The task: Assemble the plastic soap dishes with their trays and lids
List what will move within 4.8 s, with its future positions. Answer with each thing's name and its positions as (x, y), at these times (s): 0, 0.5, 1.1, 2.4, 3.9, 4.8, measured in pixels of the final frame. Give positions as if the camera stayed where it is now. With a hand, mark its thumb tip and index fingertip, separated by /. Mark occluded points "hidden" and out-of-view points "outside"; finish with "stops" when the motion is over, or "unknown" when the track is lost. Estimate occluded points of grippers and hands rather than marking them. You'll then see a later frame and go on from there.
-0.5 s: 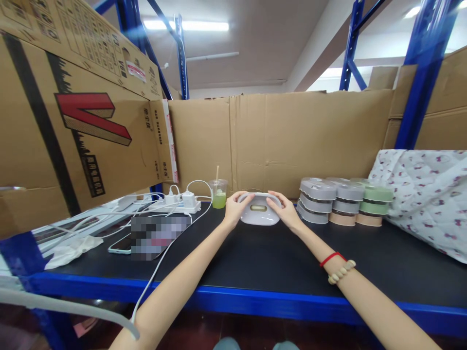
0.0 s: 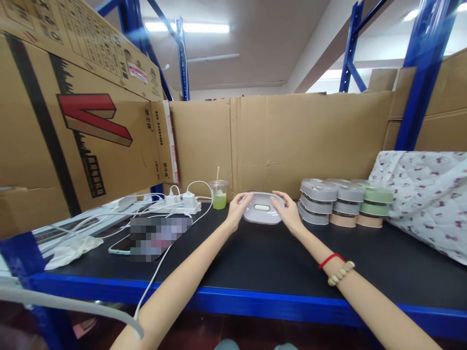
lavender soap dish base: (262, 209) (258, 219) hidden (273, 212) (266, 221) (259, 225)
cream soap dish tray: (261, 207) (255, 217) hidden hidden hidden (255, 223)
clear soap dish lid: hidden (281, 210) (279, 206) (275, 206) (269, 214) (279, 214)
left hand: (255, 192)/(251, 196) (250, 207)/(247, 211) unknown
right hand: (270, 198)/(271, 195) (271, 216)/(275, 205) (268, 207)/(269, 204) (269, 222)/(269, 206) (261, 226)/(263, 209) (272, 220)/(271, 212)

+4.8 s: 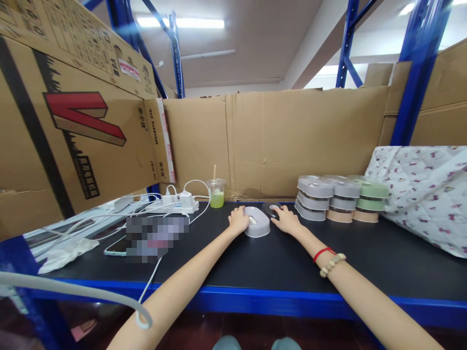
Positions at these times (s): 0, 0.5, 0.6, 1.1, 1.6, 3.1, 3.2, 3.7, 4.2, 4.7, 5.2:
lavender soap dish base: (256, 223) (255, 218) (256, 215) (253, 207) (253, 206) (252, 206) (253, 205) (253, 204) (251, 204) (255, 209) (256, 211)
cream soap dish tray: (252, 221) hidden hidden hidden (250, 210) hidden hidden hidden (247, 216) (245, 215) (236, 215)
left hand: (245, 218)/(248, 208) (246, 207)/(245, 205) (245, 205)/(243, 202) (244, 203)/(255, 206) (244, 201)/(252, 205) (253, 195)/(262, 200) (249, 192)/(264, 200) (237, 187)/(255, 196) (236, 188)/(254, 192) (243, 207)/(240, 204) (237, 211)/(237, 205)
right hand: (270, 217)/(268, 209) (248, 233)/(246, 222) (249, 226)/(248, 219) (252, 209)/(254, 220) (254, 204)/(258, 217) (249, 224)/(252, 197) (249, 223)/(252, 197) (250, 218)/(251, 205) (246, 223)/(246, 208) (253, 211)/(259, 213) (261, 221)/(258, 215)

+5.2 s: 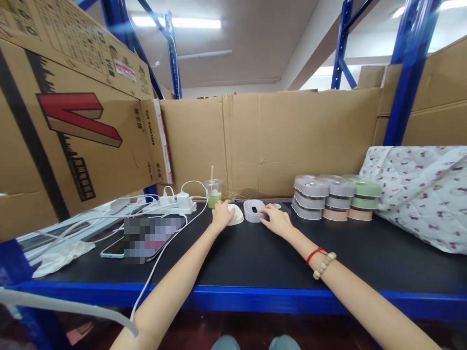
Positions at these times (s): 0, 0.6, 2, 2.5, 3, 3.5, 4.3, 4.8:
lavender soap dish base: (311, 190) (311, 190) (245, 199) (239, 198) (248, 202) (253, 197) (258, 202) (256, 204)
cream soap dish tray: hidden hidden hidden hidden (245, 201) (249, 200) (232, 201) (234, 204)
clear soap dish lid: (311, 180) (311, 180) (252, 194) (274, 200) (274, 203) (278, 203) stops
left hand: (235, 211)/(235, 205) (238, 218)/(245, 210) (251, 193)/(252, 191) (237, 190)/(243, 192) (232, 193)/(244, 195) (251, 191)/(250, 191) (232, 203)/(226, 196) (230, 207)/(226, 196)
right hand: (259, 221)/(256, 215) (267, 215)/(272, 206) (251, 208)/(256, 198) (270, 202)/(276, 194) (274, 207)/(276, 201) (251, 208)/(249, 199) (260, 210)/(263, 201) (258, 216)/(259, 199)

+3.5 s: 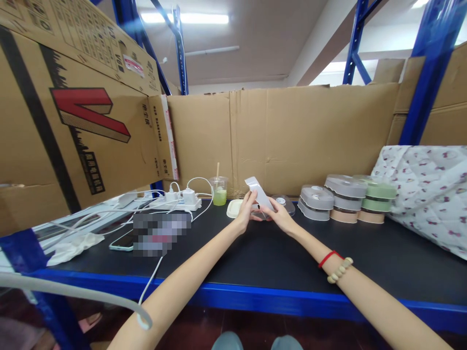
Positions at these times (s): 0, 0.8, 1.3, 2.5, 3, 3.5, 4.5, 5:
cream soap dish tray: (255, 198) (236, 199) (238, 202) (235, 206) stops
left hand: (257, 189)/(256, 189) (237, 201)/(231, 193) (234, 205)/(230, 194) (256, 218)/(262, 205) (252, 208)/(259, 198) (256, 218)/(260, 206) (253, 218)/(257, 200) (251, 218)/(254, 198)
right hand: (257, 206)/(255, 197) (265, 208)/(268, 200) (263, 215)/(264, 198) (272, 219)/(263, 211) (273, 210)/(260, 205) (270, 216)/(265, 203) (270, 215)/(264, 204) (271, 214)/(263, 198)

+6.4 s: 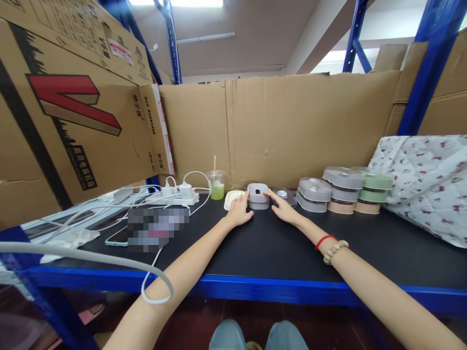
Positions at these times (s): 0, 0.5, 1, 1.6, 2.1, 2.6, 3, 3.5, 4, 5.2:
lavender soap dish base: (314, 193) (314, 193) (313, 193) (302, 181) (253, 197) (251, 192) (240, 191) (244, 191) (248, 191) (261, 181)
clear soap dish lid: (314, 184) (314, 184) (314, 183) (305, 174) (258, 193) (274, 182) (291, 179) (279, 193) stops
left hand: (250, 213)/(249, 191) (252, 211)/(254, 194) (252, 208)/(254, 191) (259, 195)/(258, 184) (249, 182)/(255, 181) (240, 178)/(254, 179) (228, 180)/(239, 179) (244, 182)/(245, 182) (239, 182)/(246, 184) (263, 189)/(259, 176)
right hand: (272, 208)/(258, 194) (276, 201)/(273, 195) (292, 191)/(294, 178) (293, 185)/(302, 175) (254, 204)/(258, 185) (264, 189)/(269, 176) (277, 187)/(292, 174) (278, 198)/(274, 192) (274, 197)/(275, 188) (258, 193)/(256, 182)

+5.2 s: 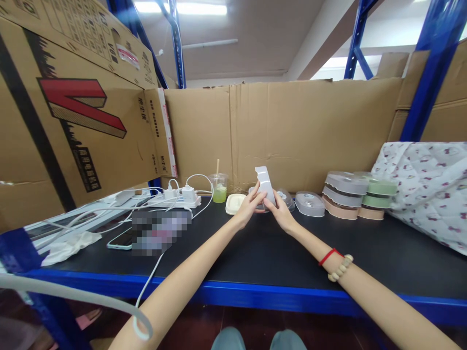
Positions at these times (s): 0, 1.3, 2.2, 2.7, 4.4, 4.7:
cream soap dish tray: (260, 189) (236, 198) (240, 200) (239, 199) (231, 199) (231, 199)
lavender soap dish base: (346, 186) (346, 186) (342, 184) (338, 183) (253, 187) (251, 190)
clear soap dish lid: (347, 177) (347, 177) (344, 176) (338, 176) (257, 180) (261, 181)
left hand: (267, 193)/(263, 180) (233, 202)/(227, 198) (247, 201)/(251, 195) (249, 201)/(253, 195) (247, 178)/(250, 184) (247, 179)/(253, 182)
right hand: (262, 197)/(259, 186) (261, 198)/(259, 193) (325, 186)/(343, 177) (327, 188)/(334, 184) (262, 190)/(264, 187) (267, 187)/(263, 189)

